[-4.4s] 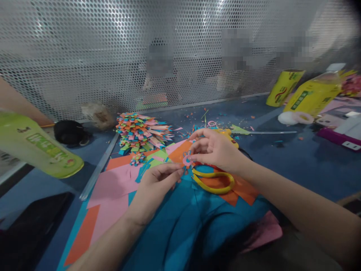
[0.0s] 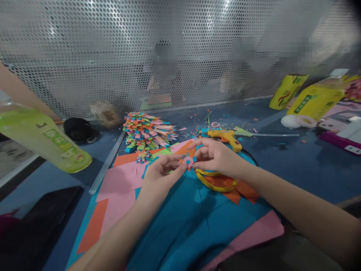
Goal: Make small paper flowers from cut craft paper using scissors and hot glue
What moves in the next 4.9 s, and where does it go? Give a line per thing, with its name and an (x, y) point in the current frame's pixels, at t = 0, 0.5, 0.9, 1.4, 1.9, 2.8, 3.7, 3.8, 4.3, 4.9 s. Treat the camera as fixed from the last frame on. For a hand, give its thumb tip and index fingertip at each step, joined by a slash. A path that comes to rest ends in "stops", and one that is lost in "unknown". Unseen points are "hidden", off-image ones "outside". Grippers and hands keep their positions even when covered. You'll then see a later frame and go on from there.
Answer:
small pink, orange and blue paper flower: (188, 162) (191, 154) (198, 142) (189, 166) (189, 166) (188, 169) (186, 161) (186, 161) (188, 164) (188, 166)
left hand: (189, 165)/(184, 160) (179, 154)/(181, 154) (179, 161)/(181, 160) (187, 169)/(186, 172) (191, 170)/(188, 175) (182, 161)/(185, 168) (187, 166)/(175, 154) (186, 166)/(174, 154) (189, 168)/(177, 156) (188, 169)/(176, 155)
right hand: (193, 169)/(189, 151) (196, 162)/(193, 147) (202, 148)/(203, 149) (206, 173)/(201, 178) (207, 174)/(200, 180) (198, 166)/(188, 161) (190, 168)/(190, 152) (189, 166)/(189, 152) (188, 168)/(190, 154) (188, 171)/(188, 156)

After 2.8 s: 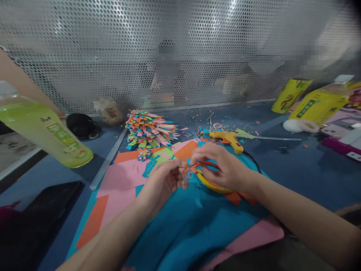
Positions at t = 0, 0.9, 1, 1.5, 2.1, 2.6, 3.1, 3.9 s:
small pink, orange and blue paper flower: (190, 169) (188, 161) (187, 161) (189, 164) (190, 166) (191, 166) (187, 163) (188, 163)
left hand: (184, 160)/(187, 168) (188, 165)/(177, 153) (188, 165)/(176, 153) (191, 167)/(179, 155) (190, 169)/(177, 154) (190, 170)/(179, 156) (183, 163)/(173, 154) (161, 156)/(164, 145)
right hand: (200, 165)/(191, 160) (191, 168)/(191, 152) (191, 165)/(191, 151) (189, 167)/(192, 153) (190, 171)/(190, 155) (189, 172)/(190, 156) (189, 165)/(191, 153) (193, 165)/(193, 157)

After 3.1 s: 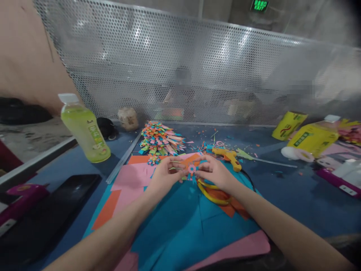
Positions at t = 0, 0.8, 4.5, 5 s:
small pink, orange and blue paper flower: (192, 170) (192, 170) (187, 186) (187, 186)
scissors with red and yellow handles: (211, 190) (211, 190) (211, 190) (204, 183)
left hand: (189, 170)/(181, 161) (170, 162)/(173, 153) (173, 155)/(169, 146) (176, 159)/(170, 147)

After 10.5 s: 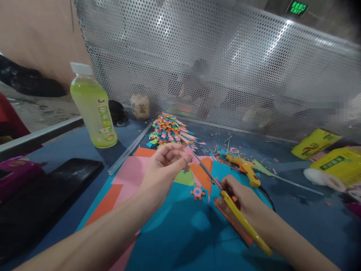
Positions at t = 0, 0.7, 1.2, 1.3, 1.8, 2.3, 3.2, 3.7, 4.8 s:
scissors with red and yellow handles: (225, 195) (227, 194) (228, 194) (228, 194) (229, 195) (229, 195) (230, 196) (231, 196) (234, 198)
left hand: (191, 155)/(183, 149) (193, 154)/(184, 148) (193, 155)/(183, 149) (193, 155)/(183, 149) (195, 156)/(185, 151) (194, 156)/(187, 150) (196, 159)/(185, 149) (195, 159)/(186, 149) (188, 151)/(175, 144)

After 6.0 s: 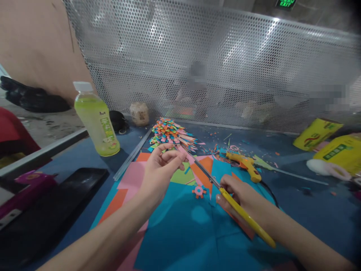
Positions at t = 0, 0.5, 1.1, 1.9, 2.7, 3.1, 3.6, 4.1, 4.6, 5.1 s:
scissors with red and yellow handles: (225, 193) (225, 193) (225, 180) (222, 185) stops
yellow hot glue gun: (244, 163) (244, 163) (244, 163) (244, 163) hidden hidden (236, 157) (251, 142) (243, 148) (233, 158)
small pink paper piece: (184, 153) (184, 153) (183, 153) (183, 154) (187, 157) (187, 160) (190, 161) (186, 161) (188, 159) (189, 160)
left hand: (185, 153)/(174, 147) (185, 153)/(174, 147) (184, 152)/(175, 149) (186, 158)/(177, 151) (188, 159)/(179, 151) (189, 161)/(183, 150) (195, 164)/(187, 158) (192, 163)/(184, 157) stops
right hand: (214, 195)/(226, 198) (215, 195)/(229, 198) (219, 179)/(231, 177) (196, 178)/(191, 175) (214, 145)/(210, 140) (216, 142)/(216, 137) (233, 158)/(245, 164) (248, 147)/(254, 147) (233, 160)/(252, 154) (226, 168)/(238, 160)

